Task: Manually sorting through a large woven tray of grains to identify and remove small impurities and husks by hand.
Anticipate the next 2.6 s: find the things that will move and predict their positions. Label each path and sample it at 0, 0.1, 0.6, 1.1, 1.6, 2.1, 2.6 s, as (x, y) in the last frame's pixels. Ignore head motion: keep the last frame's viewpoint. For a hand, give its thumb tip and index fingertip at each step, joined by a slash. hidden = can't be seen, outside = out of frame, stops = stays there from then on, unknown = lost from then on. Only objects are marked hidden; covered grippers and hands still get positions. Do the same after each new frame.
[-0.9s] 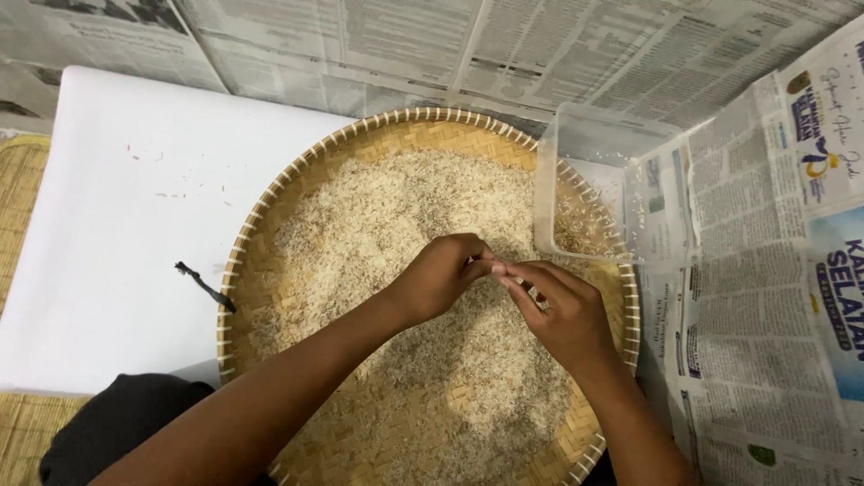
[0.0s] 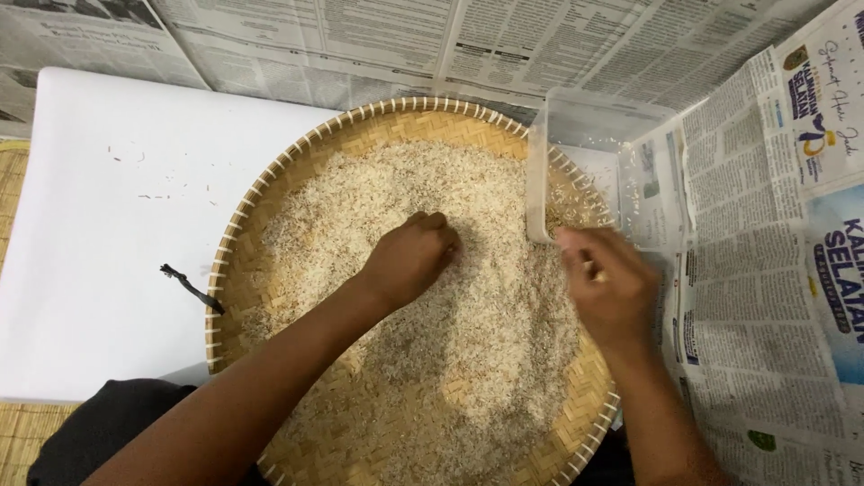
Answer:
small rice husk: (559, 232) (596, 219) (598, 217) hidden hidden hidden hidden
small rice husk: hidden hidden hidden (498, 268) (494, 256) (564, 216) hidden
left hand: (448, 259)/(449, 254) (440, 260)/(442, 258) (447, 265)/(448, 260) (486, 277)/(492, 271) (489, 260)/(495, 259) (482, 248)/(493, 240) (413, 197)/(440, 209)
right hand: (569, 244)/(567, 234) (605, 226)/(600, 221) (604, 225)/(599, 216) (518, 287)/(507, 261) (506, 264)/(501, 252) (576, 224)/(577, 211) (538, 239)/(529, 241)

